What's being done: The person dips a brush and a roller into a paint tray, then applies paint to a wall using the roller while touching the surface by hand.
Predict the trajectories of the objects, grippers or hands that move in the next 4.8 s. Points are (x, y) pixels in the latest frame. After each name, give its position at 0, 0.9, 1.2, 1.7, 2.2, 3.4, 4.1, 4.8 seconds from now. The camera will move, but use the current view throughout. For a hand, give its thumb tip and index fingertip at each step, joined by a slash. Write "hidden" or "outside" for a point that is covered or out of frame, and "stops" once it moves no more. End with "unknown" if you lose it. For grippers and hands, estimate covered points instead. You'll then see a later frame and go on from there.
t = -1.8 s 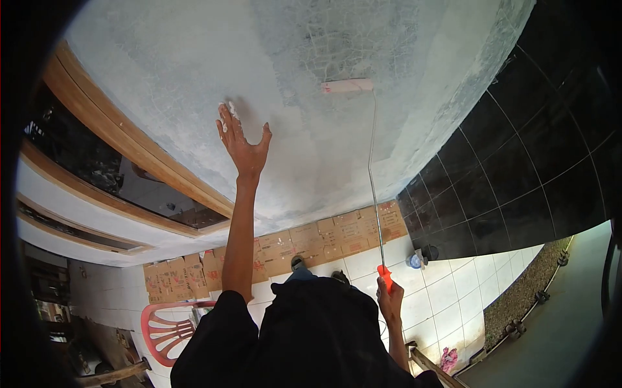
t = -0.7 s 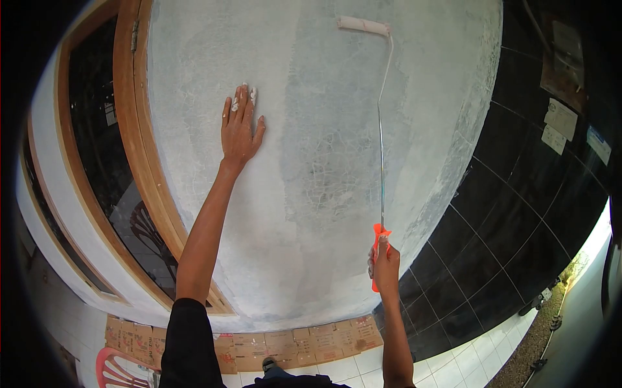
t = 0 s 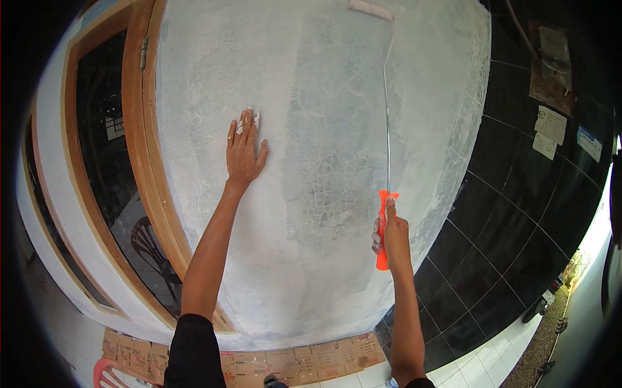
long paint roller with orange handle: (388, 134) (364, 154) (348, 136) (325, 302) (333, 237) (366, 249) (359, 290) (352, 338)
right hand: (392, 197)/(381, 229) (369, 221)/(361, 252) (348, 196)/(341, 230) (336, 365)/(335, 374) (338, 316)/(333, 330) (369, 314)/(362, 327) (369, 349)/(365, 361) (366, 378)/outside

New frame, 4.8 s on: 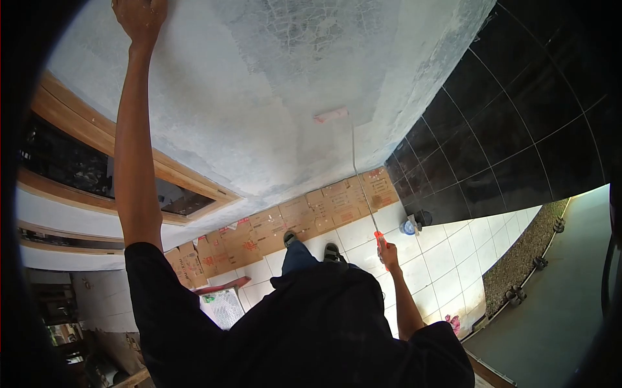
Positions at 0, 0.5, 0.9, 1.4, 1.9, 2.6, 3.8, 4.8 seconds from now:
long paint roller with orange handle: (361, 184) (361, 192) (373, 178) (364, 185) (364, 186) (358, 187) (326, 194) (314, 191)
right hand: (380, 236)/(380, 251) (382, 228)/(387, 246) (402, 234)/(405, 252) (377, 210)/(383, 224) (380, 217)/(384, 239) (375, 221)/(381, 239) (338, 226)/(345, 241) (314, 203)/(315, 209)

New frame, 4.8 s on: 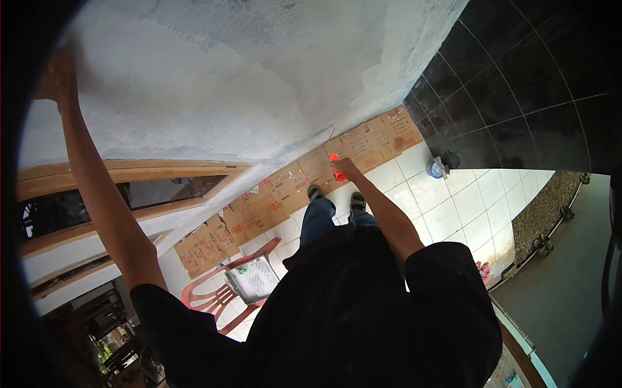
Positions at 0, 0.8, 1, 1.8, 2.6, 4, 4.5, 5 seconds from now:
long paint roller with orange handle: (328, 148) (328, 147) (344, 141) (362, 128) (369, 121) (379, 117) (379, 123) (379, 128)
right hand: (329, 162)/(331, 168) (330, 163)/(332, 168) (356, 170)/(357, 175) (383, 158)/(379, 163) (374, 137)/(373, 141) (375, 128)/(373, 131) (378, 151)/(374, 153) (385, 167)/(381, 166)

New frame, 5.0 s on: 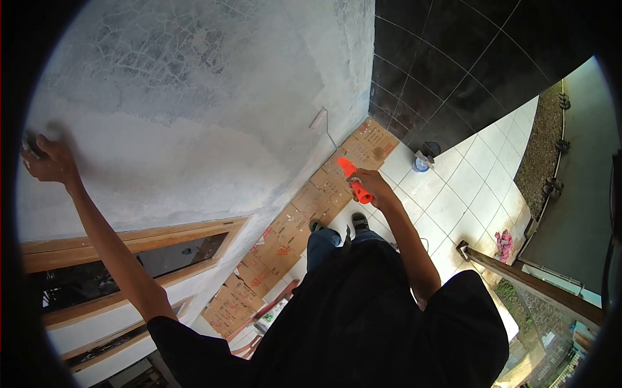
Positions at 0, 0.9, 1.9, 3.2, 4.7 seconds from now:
long paint roller with orange handle: (332, 144) (334, 139) (323, 149) (278, 107) (261, 79)
right hand: (350, 175)/(347, 177) (354, 175)/(351, 176) (420, 254)/(405, 223) (365, 196)/(364, 208) (336, 166)/(338, 183)

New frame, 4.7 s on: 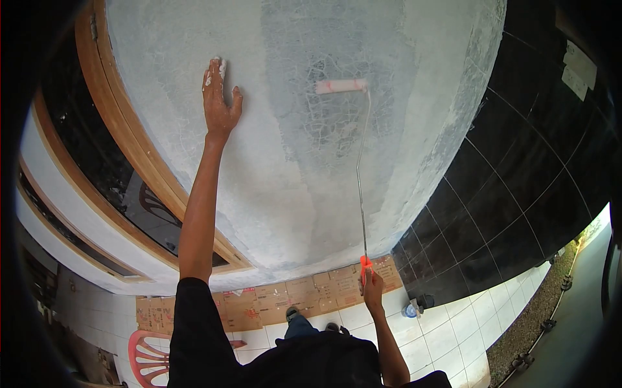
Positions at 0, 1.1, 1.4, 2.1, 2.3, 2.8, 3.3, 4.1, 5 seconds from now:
long paint roller with orange handle: (359, 181) (348, 197) (349, 197) (349, 241) (351, 227) (360, 224) (372, 179) (378, 174) (387, 185)
right hand: (368, 267)/(361, 280) (360, 280)/(355, 293) (363, 281)/(358, 293) (365, 305)/(362, 317) (366, 297)/(363, 309) (374, 291)/(371, 304) (386, 260)/(380, 275) (385, 256)/(378, 272) (393, 264)/(388, 278)

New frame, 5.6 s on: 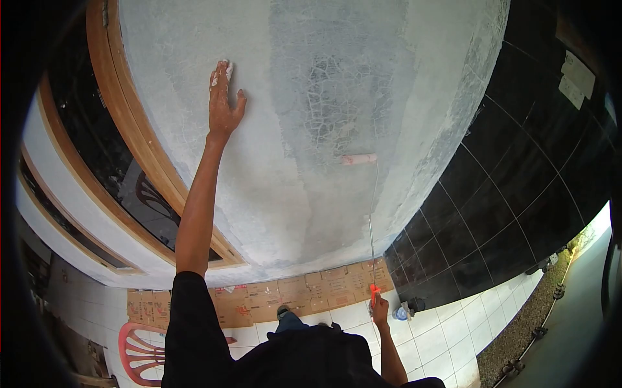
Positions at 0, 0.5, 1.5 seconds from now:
long paint roller with orange handle: (370, 228) (348, 210) (337, 245)
left hand: (239, 89)/(227, 64) (239, 100)/(228, 73) (234, 110)/(223, 80)
right hand: (377, 292)/(372, 306) (362, 289)/(357, 299) (353, 305)/(351, 318)

